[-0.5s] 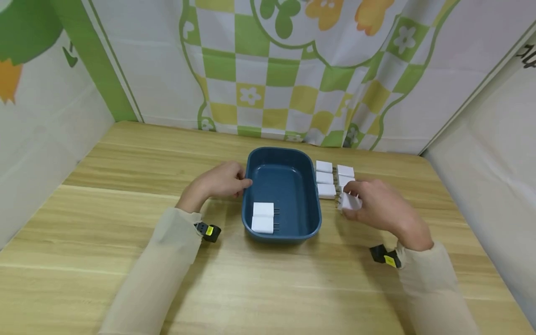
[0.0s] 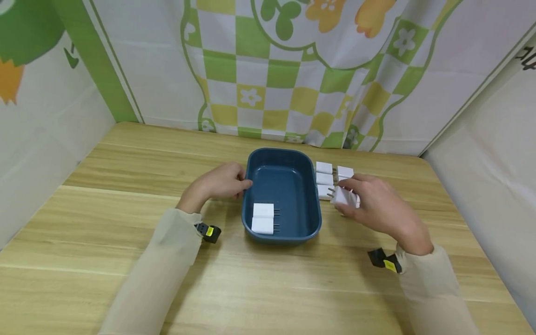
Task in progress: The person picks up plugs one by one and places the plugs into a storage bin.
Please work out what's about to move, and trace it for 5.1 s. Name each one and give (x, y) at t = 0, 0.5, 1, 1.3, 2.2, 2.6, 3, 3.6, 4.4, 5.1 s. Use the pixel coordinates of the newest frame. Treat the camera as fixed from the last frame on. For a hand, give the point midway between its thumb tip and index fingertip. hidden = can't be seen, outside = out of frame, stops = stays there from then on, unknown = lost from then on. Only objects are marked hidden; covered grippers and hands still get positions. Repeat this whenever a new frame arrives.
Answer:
white plug: (344, 197) (338, 196) (329, 199) (323, 202) (303, 210) (299, 215) (296, 222) (295, 226) stops
right hand: (329, 196) (322, 195) (314, 199) (309, 202) (289, 213) (284, 217) (282, 223) (284, 228) stops

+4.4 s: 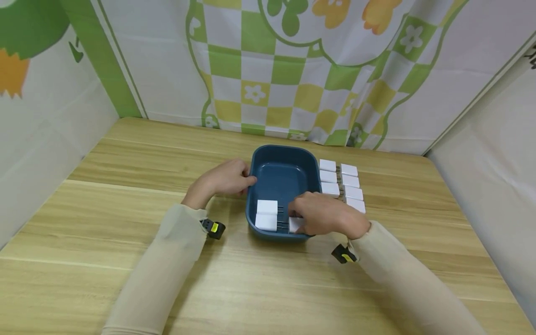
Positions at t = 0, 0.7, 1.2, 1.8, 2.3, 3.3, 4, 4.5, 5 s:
right hand: (288, 227) (287, 227) (286, 226) (283, 223) (283, 221) (294, 211) (317, 196) (327, 195) (333, 195)

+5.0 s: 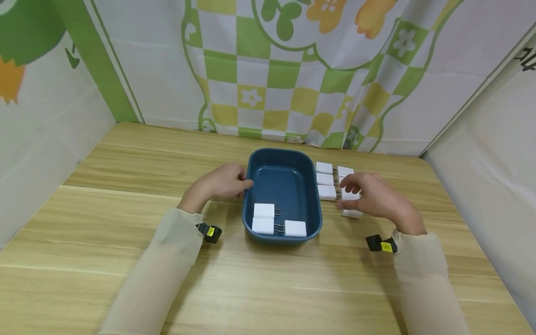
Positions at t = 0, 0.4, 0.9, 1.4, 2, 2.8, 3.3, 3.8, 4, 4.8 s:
white plug: (352, 212) (352, 212) (352, 212) (349, 206) (350, 210) (350, 213) (351, 213) (353, 209) (352, 206) (351, 197)
right hand: (329, 197) (333, 197) (335, 203) (334, 208) (335, 212) (337, 214) (337, 214) (339, 210) (338, 207) (335, 197)

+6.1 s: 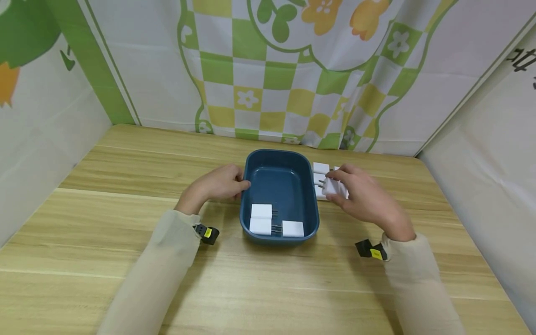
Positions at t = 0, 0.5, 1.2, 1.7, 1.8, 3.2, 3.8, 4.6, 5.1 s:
white plug: (333, 187) (328, 187) (319, 190) (312, 193) (310, 194) (296, 204) (292, 208) stops
right hand: (319, 187) (314, 187) (305, 189) (299, 193) (297, 194) (282, 205) (279, 208) stops

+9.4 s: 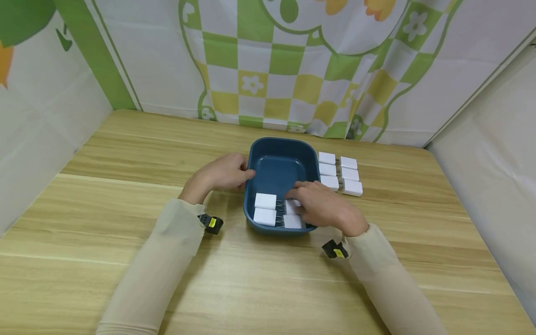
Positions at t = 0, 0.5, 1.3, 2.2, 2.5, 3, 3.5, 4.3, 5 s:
right hand: (282, 204) (284, 204) (287, 193) (316, 171) (323, 170) (327, 172) (321, 178) (317, 183) (316, 183)

